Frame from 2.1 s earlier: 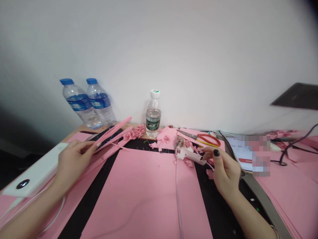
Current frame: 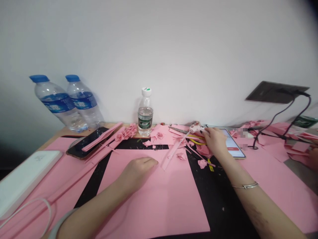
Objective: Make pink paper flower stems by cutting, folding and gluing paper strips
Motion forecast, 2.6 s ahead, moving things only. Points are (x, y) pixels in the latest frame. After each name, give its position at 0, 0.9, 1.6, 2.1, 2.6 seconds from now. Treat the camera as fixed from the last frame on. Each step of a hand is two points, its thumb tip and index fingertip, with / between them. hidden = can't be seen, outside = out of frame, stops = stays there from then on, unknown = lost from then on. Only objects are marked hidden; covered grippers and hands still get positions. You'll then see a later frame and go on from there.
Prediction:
single pink paper strip: (171, 154) (168, 151) (164, 149) (161, 148) (166, 145)
pink paper sheet: (153, 188) (153, 188) (150, 184) (148, 176) (147, 179)
left hand: (153, 165)/(159, 169) (154, 163)/(158, 165) (138, 146)/(138, 132) (137, 153)/(139, 144) (148, 173)/(147, 150)
right hand: (204, 131)/(203, 131) (180, 133)/(174, 132) (157, 153)/(153, 150) (164, 138)/(158, 138) (166, 208)/(153, 181)

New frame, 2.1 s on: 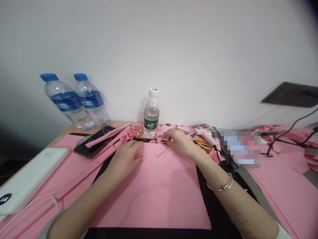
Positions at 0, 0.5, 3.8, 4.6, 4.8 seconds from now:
single pink paper strip: (166, 151) (172, 139) stops
pink paper sheet: (153, 181) (151, 183) (175, 182) (179, 180) (185, 180)
left hand: (142, 154)/(144, 145) (152, 175)/(152, 152) (152, 151)/(148, 160) (138, 142)/(140, 151) (142, 142)/(138, 151)
right hand: (170, 140)/(163, 140) (171, 216)/(157, 186) (190, 137)/(191, 144) (194, 138)/(197, 145) (197, 139)/(203, 146)

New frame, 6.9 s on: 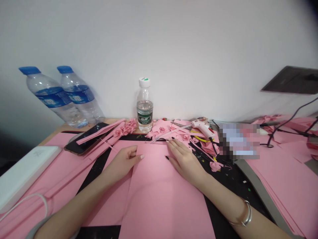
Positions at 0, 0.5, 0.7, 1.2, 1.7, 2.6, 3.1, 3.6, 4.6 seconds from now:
left hand: (147, 157)/(135, 158) (145, 152)/(143, 140) (148, 152)/(154, 147) (147, 154)/(157, 151) (146, 155)/(156, 152) (160, 160)/(163, 151) (159, 162)/(161, 154) (156, 163)/(160, 154) (157, 165)/(160, 152)
right hand: (169, 154)/(167, 143) (173, 154)/(167, 153) (171, 153)/(166, 154) (178, 155)/(168, 150) (181, 157)/(171, 151) (175, 155)/(167, 147) (176, 158)/(168, 151) (174, 160)/(168, 150) (177, 157)/(172, 154)

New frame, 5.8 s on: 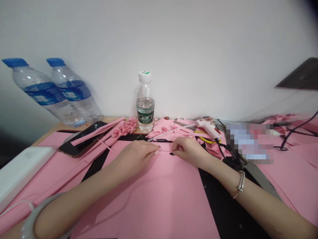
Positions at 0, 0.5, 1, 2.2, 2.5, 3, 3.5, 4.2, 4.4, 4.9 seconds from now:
right hand: (177, 150)/(174, 154) (177, 151)/(174, 153) (179, 160)/(168, 154) (184, 157)/(181, 158) (182, 156)/(181, 159) (185, 161)/(180, 158) (176, 168)/(170, 153) (175, 165)/(167, 158) (176, 165)/(168, 157) (183, 173)/(175, 156)

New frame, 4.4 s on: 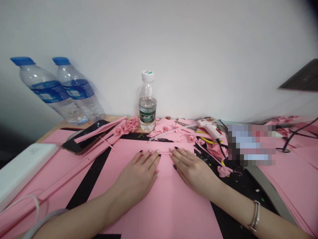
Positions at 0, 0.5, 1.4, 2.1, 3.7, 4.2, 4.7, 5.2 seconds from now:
left hand: (157, 169)/(160, 157) (158, 171)/(161, 158) (153, 170)/(160, 159) (136, 159)/(152, 158) unknown
right hand: (177, 164)/(169, 156) (184, 173)/(176, 155) (187, 161)/(179, 157) (193, 164)/(180, 156) (185, 158)/(177, 158) (189, 164)/(177, 158) (183, 157)/(178, 162) (183, 155)/(181, 160)

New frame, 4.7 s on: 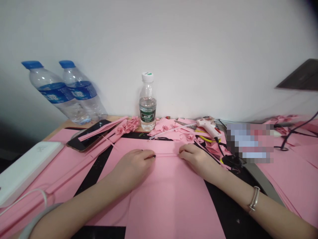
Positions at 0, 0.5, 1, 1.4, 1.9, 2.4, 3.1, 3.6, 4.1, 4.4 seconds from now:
pink paper sheet: (170, 189) (170, 189) (165, 187) stops
left hand: (149, 160)/(154, 162) (146, 154)/(152, 161) (148, 149)/(155, 154) (150, 149)/(153, 154) (144, 155)/(153, 156) (147, 162)/(154, 155) (146, 155)/(154, 159) (149, 149)/(154, 154) (149, 151)/(152, 157) (144, 154)/(150, 158)
right hand: (182, 155)/(178, 159) (182, 153)/(181, 158) (181, 149)/(181, 155) (183, 152)/(178, 155) (189, 160)/(175, 151) (186, 169)/(173, 157) (183, 155)/(178, 159) (184, 154)/(180, 155) (185, 155)/(182, 157) (185, 155)/(183, 156)

